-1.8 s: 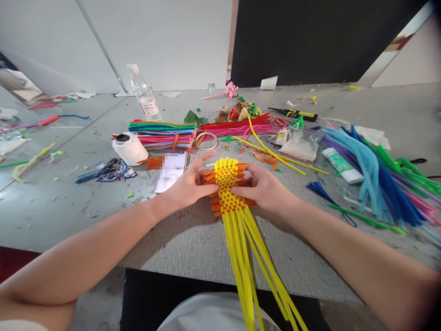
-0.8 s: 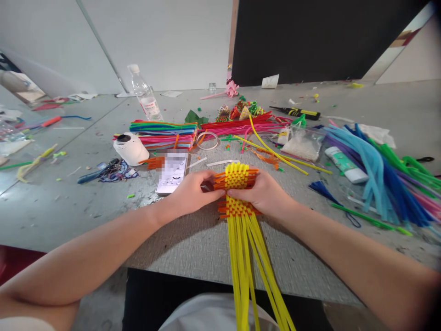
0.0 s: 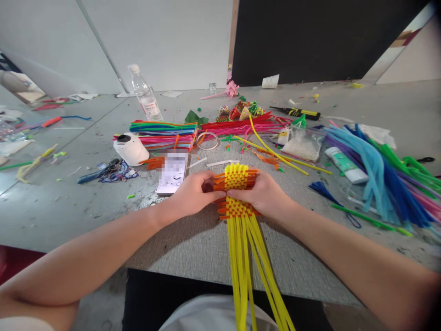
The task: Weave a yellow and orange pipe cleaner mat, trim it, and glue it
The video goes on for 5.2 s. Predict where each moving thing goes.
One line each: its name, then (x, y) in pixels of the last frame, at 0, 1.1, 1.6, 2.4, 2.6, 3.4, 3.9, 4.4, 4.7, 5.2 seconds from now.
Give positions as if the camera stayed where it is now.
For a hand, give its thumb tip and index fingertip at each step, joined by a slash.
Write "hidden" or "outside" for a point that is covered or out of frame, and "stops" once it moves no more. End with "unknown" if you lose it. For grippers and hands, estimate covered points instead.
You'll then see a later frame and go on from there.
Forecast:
yellow and orange woven pipe cleaner mat: (238, 202) (238, 201) (236, 196) (227, 189) (227, 189) (220, 192) (220, 192) (220, 195) stops
left hand: (226, 194)/(225, 185) (225, 193)/(224, 178) (224, 191)/(222, 177) (223, 183)/(223, 169) (223, 184)/(223, 174) (227, 186)/(227, 174) (227, 186)/(227, 175) (232, 192)/(231, 176) (235, 193)/(233, 178) (233, 198)/(236, 182)
right hand: (224, 192)/(225, 181) (225, 191)/(225, 179) (226, 190)/(225, 177) (233, 181)/(239, 170) (234, 181)/(239, 170) (230, 185)/(234, 175) (229, 184)/(233, 178) (225, 195)/(226, 180) (224, 193)/(225, 178) (226, 197)/(229, 173)

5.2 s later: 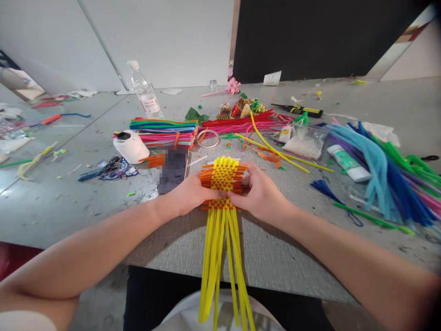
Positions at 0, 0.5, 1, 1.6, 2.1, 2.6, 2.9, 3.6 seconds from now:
yellow and orange woven pipe cleaner mat: (222, 195) (224, 193) (224, 192) (224, 193) (224, 193) (225, 187) (226, 182) (226, 183)
left hand: (233, 196)/(236, 180) (221, 173)/(222, 168) (178, 157)/(177, 152) (175, 180)/(164, 168) (177, 179)/(164, 169) (180, 155)/(167, 160) (221, 178)/(211, 165) (223, 182)/(224, 177)
right hand: (226, 195)/(230, 171) (227, 194)/(228, 173) (229, 194)/(230, 172) (228, 192)/(228, 173) (228, 192)/(228, 174) (230, 184)/(232, 169) (231, 179)/(234, 165) (232, 183)/(237, 167)

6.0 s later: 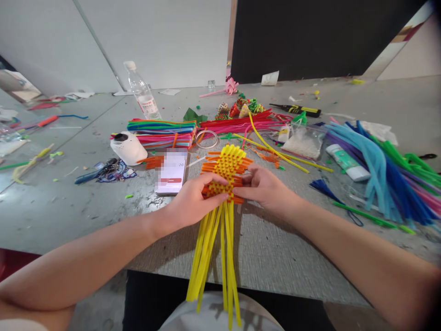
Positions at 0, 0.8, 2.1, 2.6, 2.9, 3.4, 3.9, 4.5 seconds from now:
yellow and orange woven pipe cleaner mat: (222, 188) (224, 187) (233, 182) (230, 183) (234, 182) (234, 184) (230, 183) (231, 179)
left hand: (228, 194)/(227, 186) (228, 197)/(228, 182) (230, 195)/(218, 179) (226, 193)/(223, 176) (226, 191)/(223, 175) (227, 189)/(225, 177) (225, 192)/(224, 188) (226, 187)/(225, 178)
right hand: (229, 194)/(231, 177) (226, 196)/(227, 176) (227, 188)/(226, 172) (231, 182)/(236, 168) (225, 195)/(225, 182) (223, 196)/(223, 185) (225, 193)/(223, 182) (226, 191)/(224, 181)

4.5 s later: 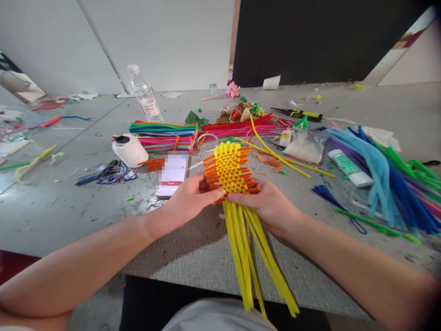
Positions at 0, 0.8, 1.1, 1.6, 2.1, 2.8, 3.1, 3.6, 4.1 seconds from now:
left hand: (227, 191)/(226, 183) (225, 193)/(224, 193) (227, 193)/(226, 191) (224, 200)/(224, 199) (219, 198)/(218, 201) (225, 198)/(219, 199) (228, 203)/(221, 203) (221, 200)/(216, 200) (220, 205)/(222, 201)

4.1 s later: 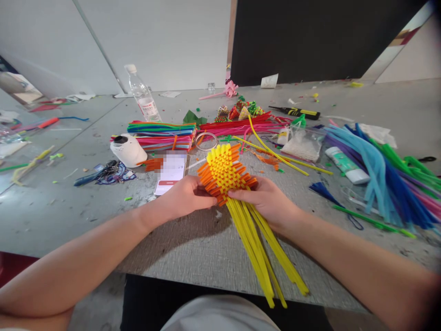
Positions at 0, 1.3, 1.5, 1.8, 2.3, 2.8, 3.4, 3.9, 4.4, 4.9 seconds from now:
yellow and orange woven pipe cleaner mat: (229, 184) (229, 182) (230, 182) (230, 182) (227, 180) (219, 173) (217, 176) (222, 179) stops
left hand: (218, 203)/(220, 199) (217, 197)/(214, 199) (219, 198)/(216, 197) (217, 199)/(218, 198) (225, 200)/(222, 197) (217, 187)/(220, 175) (224, 189)/(223, 175) (227, 197)/(219, 181) (231, 201)/(222, 179) (231, 204)/(221, 182)
right hand: (226, 193)/(224, 186) (225, 191)/(224, 183) (225, 192)/(224, 183) (225, 191)/(225, 182) (227, 187)/(225, 184) (232, 179)/(233, 185) (229, 191)/(226, 192) (223, 201)/(222, 191) (221, 200)/(219, 190) (222, 199)/(220, 188)

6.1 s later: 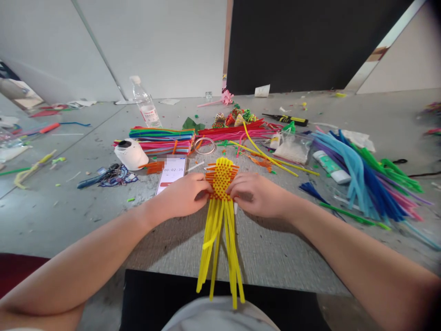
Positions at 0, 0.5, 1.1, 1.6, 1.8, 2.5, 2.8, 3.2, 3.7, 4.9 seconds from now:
yellow and orange woven pipe cleaner mat: (222, 188) (224, 193) (228, 196) (227, 195) (228, 196) (225, 205) (226, 203) (225, 206) (224, 202) (221, 191)
left hand: (207, 195)/(214, 194) (206, 201)/(221, 201) (205, 184)/(211, 181) (126, 138)/(128, 139) (169, 151)/(170, 153) (228, 194)/(231, 183) (228, 194)/(231, 186) (226, 198)/(228, 191) (224, 195)/(225, 184) (220, 193)/(225, 179)
right hand: (236, 200)/(232, 206) (235, 179)/(235, 160) (233, 182)/(234, 177) (233, 180)/(237, 179) (235, 180)/(239, 180) (226, 189)/(226, 178) (226, 188)/(223, 179) (228, 181)/(223, 176) (224, 188)/(220, 177) (243, 145)/(240, 153)

